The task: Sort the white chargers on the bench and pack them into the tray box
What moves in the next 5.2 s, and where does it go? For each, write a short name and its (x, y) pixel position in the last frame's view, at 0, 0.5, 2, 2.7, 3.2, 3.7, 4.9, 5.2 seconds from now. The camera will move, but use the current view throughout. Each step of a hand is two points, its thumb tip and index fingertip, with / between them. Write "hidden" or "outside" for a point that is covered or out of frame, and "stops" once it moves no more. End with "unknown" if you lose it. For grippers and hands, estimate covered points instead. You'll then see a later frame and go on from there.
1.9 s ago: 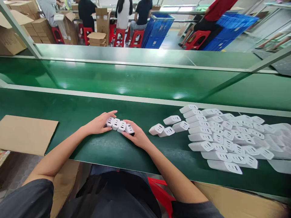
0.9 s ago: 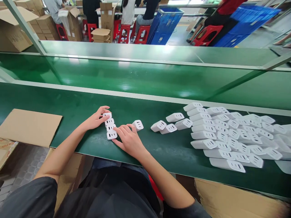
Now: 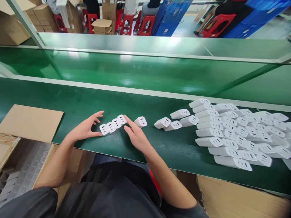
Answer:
row of three white chargers: (110, 127) (109, 129) (111, 133) (110, 132) stops
white charger: (122, 120) (124, 129) (125, 134) (126, 134) (154, 137) (158, 138) (158, 138) (165, 140)
white charger: (141, 122) (141, 122) (141, 122) (141, 122) (141, 122) (126, 133) (125, 137) (151, 136)
left hand: (102, 134)/(103, 112) (110, 137)/(109, 118) (111, 140)/(112, 124) (111, 139)/(111, 124) (110, 138)/(111, 123) (111, 139)/(112, 125) (111, 137)/(112, 128) (110, 137)/(111, 127)
right hand: (125, 126)/(122, 115) (123, 138)/(124, 122) (121, 141)/(120, 127) (121, 141)/(121, 126) (149, 139)/(153, 128) (131, 137)/(125, 130) (123, 141)/(122, 129) (147, 139)/(150, 129)

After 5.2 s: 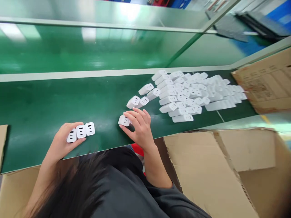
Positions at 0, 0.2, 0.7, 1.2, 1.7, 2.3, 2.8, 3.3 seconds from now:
row of three white chargers: (81, 131) (81, 131) (80, 131) (83, 131) (82, 133) (81, 133) (86, 133) (46, 157)
white charger: (124, 121) (135, 118) (132, 102) hidden hidden hidden hidden hidden
left hand: (83, 137)/(82, 125) (83, 137)/(82, 126) (83, 136)/(81, 124) (84, 137)/(82, 125) (86, 141)/(80, 122) (90, 141)/(89, 120) (94, 138)/(90, 122) (16, 155)/(53, 137)
right hand: (122, 125)/(122, 114) (133, 121)/(136, 111) (131, 106)/(130, 97) (117, 113)/(116, 99) (96, 135)/(91, 118) (94, 135)/(89, 117) (93, 135)/(88, 117) (62, 160)/(43, 156)

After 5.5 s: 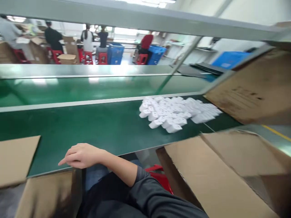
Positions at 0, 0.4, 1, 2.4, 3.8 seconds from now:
right hand: (67, 163)/(60, 165) (137, 133)/(133, 127) (153, 129)/(150, 126) (189, 119)/(188, 114) (188, 118)/(186, 111)

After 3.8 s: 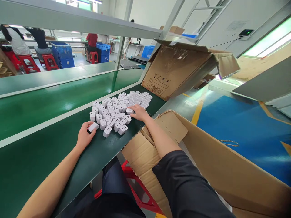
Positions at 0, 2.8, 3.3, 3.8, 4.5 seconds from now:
right hand: (130, 114)/(128, 109) (130, 116)/(129, 111) (132, 115)/(130, 110) (132, 113)/(129, 109) (164, 158)/(165, 148)

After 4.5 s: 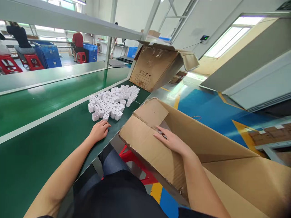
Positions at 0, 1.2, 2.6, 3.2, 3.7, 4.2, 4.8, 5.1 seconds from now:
row of five white chargers: hidden hidden hidden (171, 171) (47, 143) (40, 139) (39, 140) (36, 145)
left hand: (106, 128)/(111, 127) (158, 140)/(167, 135) (170, 147)/(170, 142) (156, 175)/(160, 150) (47, 150)/(42, 140) (40, 146)/(34, 139) (42, 146)/(35, 140) (42, 148)/(35, 142)
right hand: (153, 131)/(154, 126) (189, 155)/(195, 156) (177, 169)/(163, 160) (162, 160)/(152, 138) (46, 142)/(41, 142) (41, 136)/(41, 133) (44, 136)/(40, 133) (48, 137)/(42, 126)

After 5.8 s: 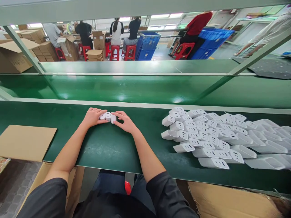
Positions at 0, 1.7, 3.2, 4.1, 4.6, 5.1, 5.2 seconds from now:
row of five white chargers: (105, 117) hidden hidden hidden (98, 107) stops
row of five white chargers: hidden hidden hidden hidden (142, 147) (103, 119) (103, 118)

